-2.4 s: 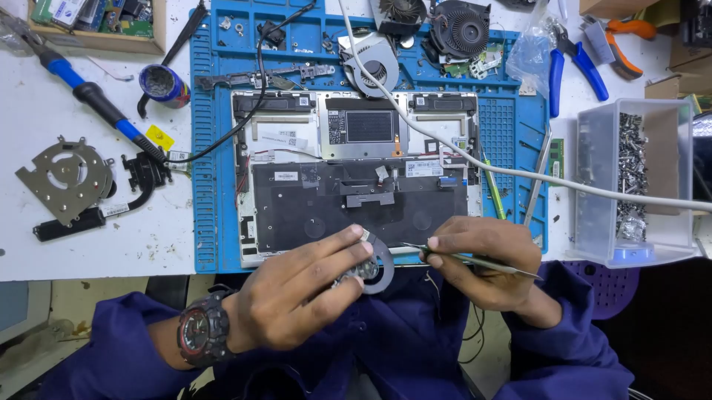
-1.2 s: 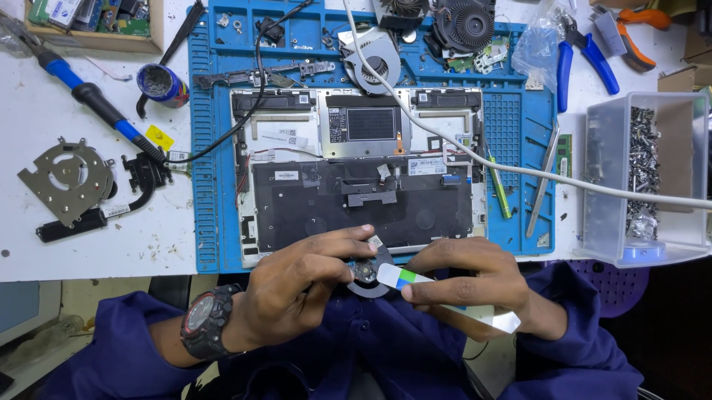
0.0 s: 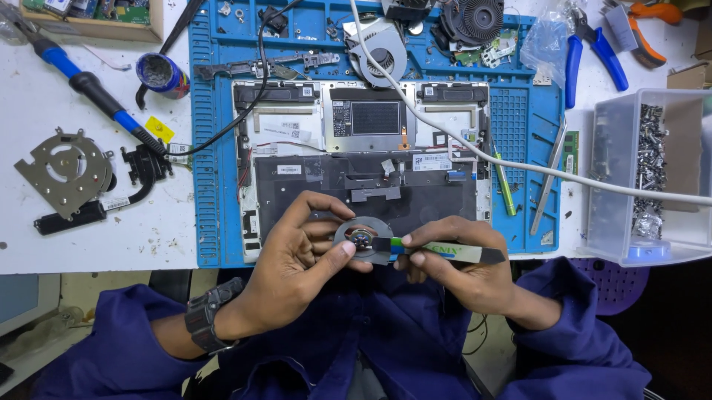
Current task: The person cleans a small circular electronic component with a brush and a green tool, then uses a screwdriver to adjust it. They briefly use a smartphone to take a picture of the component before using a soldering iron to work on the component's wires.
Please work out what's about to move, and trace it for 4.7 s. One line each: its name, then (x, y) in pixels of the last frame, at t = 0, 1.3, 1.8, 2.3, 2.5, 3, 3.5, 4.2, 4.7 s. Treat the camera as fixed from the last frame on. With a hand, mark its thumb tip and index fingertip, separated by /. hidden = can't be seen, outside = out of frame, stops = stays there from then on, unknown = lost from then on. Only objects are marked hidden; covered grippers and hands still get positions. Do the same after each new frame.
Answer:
small round fan housing with motor: (363, 240) (354, 229) (352, 230) (364, 249) (365, 252) (373, 250) (360, 233) (362, 235) (365, 235)
flat metal pry tool with green and blue label: (438, 251) (481, 245) (462, 226) (411, 247) (410, 248) (420, 239) (441, 244) (412, 247) (395, 241)
left hand: (354, 246)/(350, 219) (354, 241)/(363, 213) (351, 238)/(350, 225) (362, 251)/(358, 245) (364, 254)/(357, 246) (371, 259)/(368, 250) (356, 237)/(352, 216) (352, 236)/(368, 217) (354, 236)/(372, 224)
right hand: (412, 255)/(405, 241) (446, 246)/(445, 235) (450, 295)/(449, 200) (389, 266)/(392, 256) (389, 267)/(391, 256) (404, 256)/(407, 250) (437, 258)/(451, 231) (397, 251)/(392, 244) (394, 244)/(395, 239)

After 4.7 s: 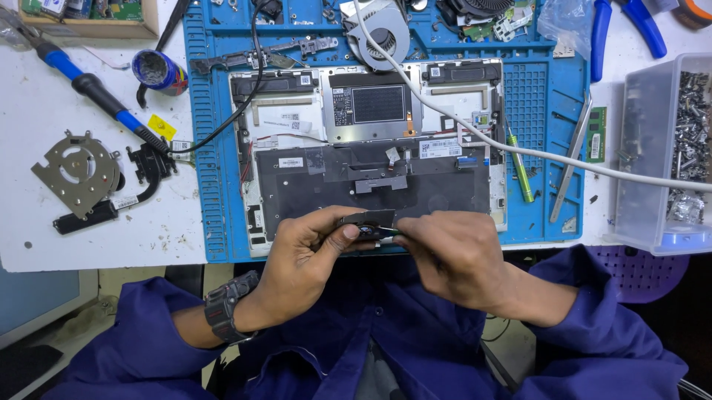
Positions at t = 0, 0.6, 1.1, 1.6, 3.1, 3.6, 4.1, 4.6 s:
small round fan housing with motor: (368, 228) (371, 233) (376, 237) (374, 236) (364, 227) (392, 240) (383, 238) (377, 219)
flat metal pry tool with green and blue label: (400, 232) (404, 237) (409, 239) (393, 237) (425, 237) (453, 239) (442, 234) (423, 219)
left hand: (356, 229)/(375, 215) (362, 232)/(383, 215) (364, 231)/(379, 226) (360, 229)/(378, 233) (347, 221)/(370, 184) (372, 259)/(389, 244) (364, 242)/(367, 204) (364, 226)/(363, 215)
right hand: (399, 236)/(401, 230) (398, 242)/(401, 235) (400, 244)/(416, 242) (405, 247)/(411, 241) (404, 245)/(402, 223) (418, 234)/(424, 238) (405, 236)/(411, 245) (409, 224)/(406, 196)

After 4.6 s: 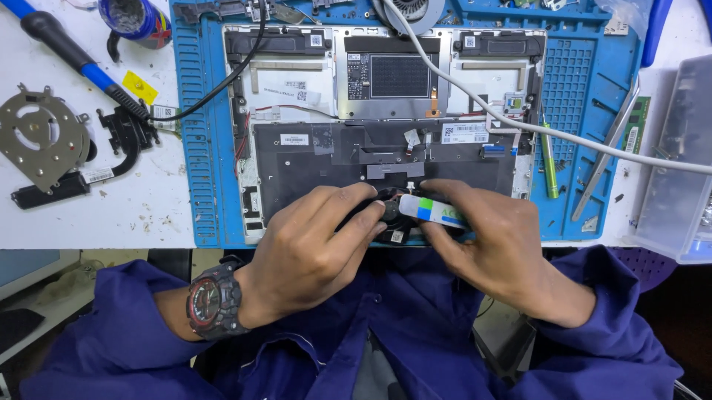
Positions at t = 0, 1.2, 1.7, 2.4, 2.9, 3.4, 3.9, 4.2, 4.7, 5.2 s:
small round fan housing with motor: (393, 213) (390, 241) (401, 230) (390, 243) (386, 238) (394, 252) (384, 233) (390, 234) (390, 230) (394, 235)
flat metal pry tool with green and blue label: (441, 213) (441, 265) (441, 256) (427, 278) (420, 278) (439, 269) (459, 259) (444, 250) (427, 266) (433, 263)
left hand: (377, 219)/(377, 208) (383, 237)/(386, 224) (373, 242)/(387, 224) (385, 251)/(381, 239) (378, 243)/(379, 233) (378, 316)/(386, 193) (375, 240)/(379, 199) (380, 246)/(391, 215) (373, 233)/(378, 227) (378, 247)/(385, 236)
right hand: (424, 217)/(424, 186) (394, 266)/(415, 252) (407, 245)/(419, 222) (400, 246)/(413, 254) (395, 246)/(408, 250) (414, 263)/(411, 246) (414, 245)/(423, 199) (400, 241)/(403, 234) (398, 239)/(401, 227) (410, 238)/(405, 227)

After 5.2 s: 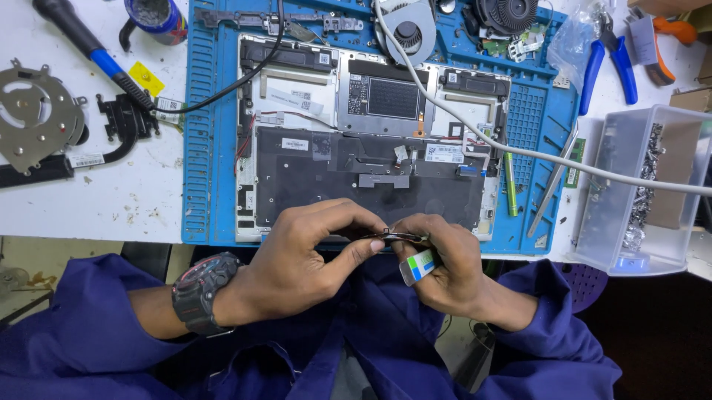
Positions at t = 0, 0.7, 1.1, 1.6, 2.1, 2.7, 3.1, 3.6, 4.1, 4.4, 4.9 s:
small round fan housing with motor: (390, 237) (384, 241) (388, 228) (355, 203) (364, 208) (365, 208) (365, 205) (366, 206) (366, 207) (361, 210) (354, 218)
flat metal pry tool with green and blue label: (421, 266) (412, 278) (428, 250) (431, 221) (413, 219) (402, 226) (403, 226) (384, 233) (401, 221) (403, 208) (406, 208)
left hand: (380, 244)/(385, 236) (377, 245)/(380, 240) (369, 235)/(382, 202) (349, 214)/(360, 193) (339, 204)/(363, 192) (359, 206)/(360, 194) (360, 207)/(361, 195) (360, 208)/(363, 194) (360, 210)/(361, 195) (354, 223)/(363, 191) (324, 219)/(361, 172)
right hand: (401, 242)/(397, 232) (401, 245)/(389, 241) (396, 242)/(400, 227) (403, 231)/(413, 206) (400, 220)/(401, 199) (395, 224)/(396, 204) (394, 224)/(396, 202) (387, 233)/(387, 227) (395, 218)/(396, 202) (383, 209)/(391, 191) (366, 199)/(382, 197)

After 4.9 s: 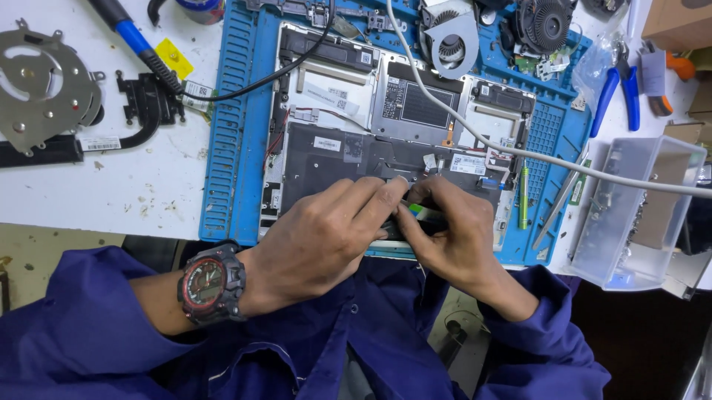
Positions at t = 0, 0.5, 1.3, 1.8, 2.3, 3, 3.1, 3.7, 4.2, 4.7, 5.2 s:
small round fan housing with motor: (389, 224) (392, 215) (394, 217) (397, 214) (405, 216) (396, 210) (397, 211) (391, 218) (385, 218) (397, 217) (391, 219)
flat metal pry tool with green and blue label: (426, 214) (398, 207) (420, 206) (440, 211) (459, 216) stops
green precision screwdriver: (524, 197) (524, 197) (524, 197) (524, 197) (523, 198) (523, 179) (521, 180) outside (381, 338) (425, 269) (422, 265)
left hand: (356, 223)/(402, 179) (369, 218)/(402, 176) (362, 222)/(405, 175) (389, 235)/(414, 183) (399, 242)/(419, 185) (395, 233)/(409, 181) (392, 233)/(409, 183) (388, 239)/(410, 185) (386, 237)/(403, 187) (396, 233)/(412, 194) (393, 236)/(413, 198)
right hand: (396, 205)/(413, 204) (390, 211)/(410, 215) (403, 205)/(407, 193) (468, 229)/(463, 198) (532, 188)/(541, 176) (528, 182)/(536, 161) (527, 185)/(531, 166) outside (340, 357)/(357, 340) (416, 252)/(429, 250) (407, 246)/(420, 244)

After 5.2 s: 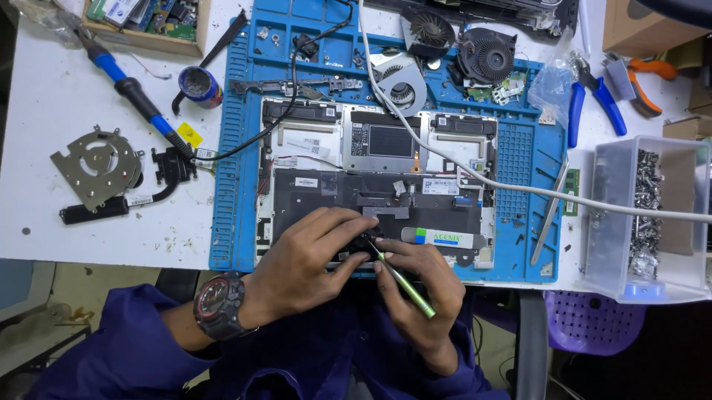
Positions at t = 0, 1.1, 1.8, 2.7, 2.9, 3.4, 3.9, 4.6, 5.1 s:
green precision screwdriver: (405, 284) (405, 286) (385, 293) (391, 291) (390, 290) (382, 293) (378, 291) (435, 273) (429, 272)
left hand: (366, 256)/(375, 220) (362, 254)/(370, 217) (358, 252)/(367, 218) (360, 252)/(369, 217) (360, 252)/(369, 216) (358, 251)/(368, 215) (358, 250)/(369, 215) (366, 255)/(380, 227) (352, 247)/(361, 232)
right hand: (373, 263)/(383, 260) (374, 259)/(381, 257) (360, 261)/(367, 260) (362, 262)/(370, 257) (361, 259)/(369, 258) (360, 256)/(369, 271) (367, 254)/(368, 263) (410, 253)/(410, 247) (419, 260)/(420, 254)

